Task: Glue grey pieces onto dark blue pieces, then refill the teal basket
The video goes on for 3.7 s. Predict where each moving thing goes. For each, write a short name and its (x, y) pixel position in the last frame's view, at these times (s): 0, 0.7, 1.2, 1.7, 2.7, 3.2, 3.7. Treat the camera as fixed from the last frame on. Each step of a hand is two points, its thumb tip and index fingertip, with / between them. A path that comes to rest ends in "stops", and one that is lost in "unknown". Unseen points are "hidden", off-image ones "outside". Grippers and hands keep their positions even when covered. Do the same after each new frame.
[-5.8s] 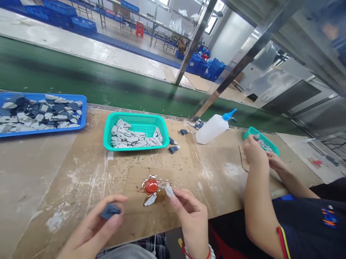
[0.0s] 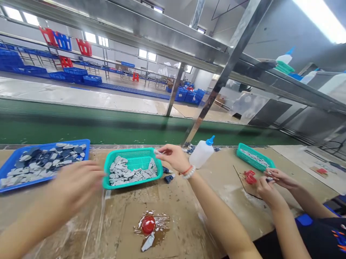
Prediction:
small grey piece: (157, 152) (170, 220) (166, 233) (158, 239) hidden hidden hidden
dark blue piece with grey tip: (167, 170) (169, 148) (154, 180) (118, 256) hidden hidden hidden
small grey piece: hidden hidden hidden hidden hidden (139, 163) (203, 214)
left hand: (105, 182)/(109, 176) (169, 155)/(164, 154) unknown
right hand: (154, 156)/(156, 153) (176, 228)/(169, 222) (170, 243)/(165, 238) (161, 251)/(159, 245) (136, 170)/(136, 172) (138, 165)/(136, 164) (205, 220)/(192, 211)

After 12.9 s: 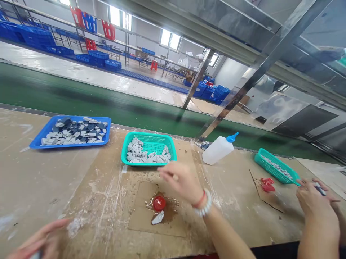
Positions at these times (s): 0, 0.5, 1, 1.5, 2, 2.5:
small grey piece: hidden hidden hidden (188, 174) (176, 206) (177, 204)
right hand: (159, 174)/(155, 175) (149, 155)/(147, 153) (152, 149)/(149, 149) (187, 179)/(186, 174) (180, 215)/(176, 211) (180, 213)/(179, 208)

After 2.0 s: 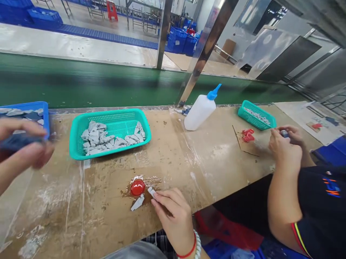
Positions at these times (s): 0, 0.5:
small grey piece: (152, 192) (146, 196)
right hand: (157, 200)/(151, 198) (150, 206)/(149, 200)

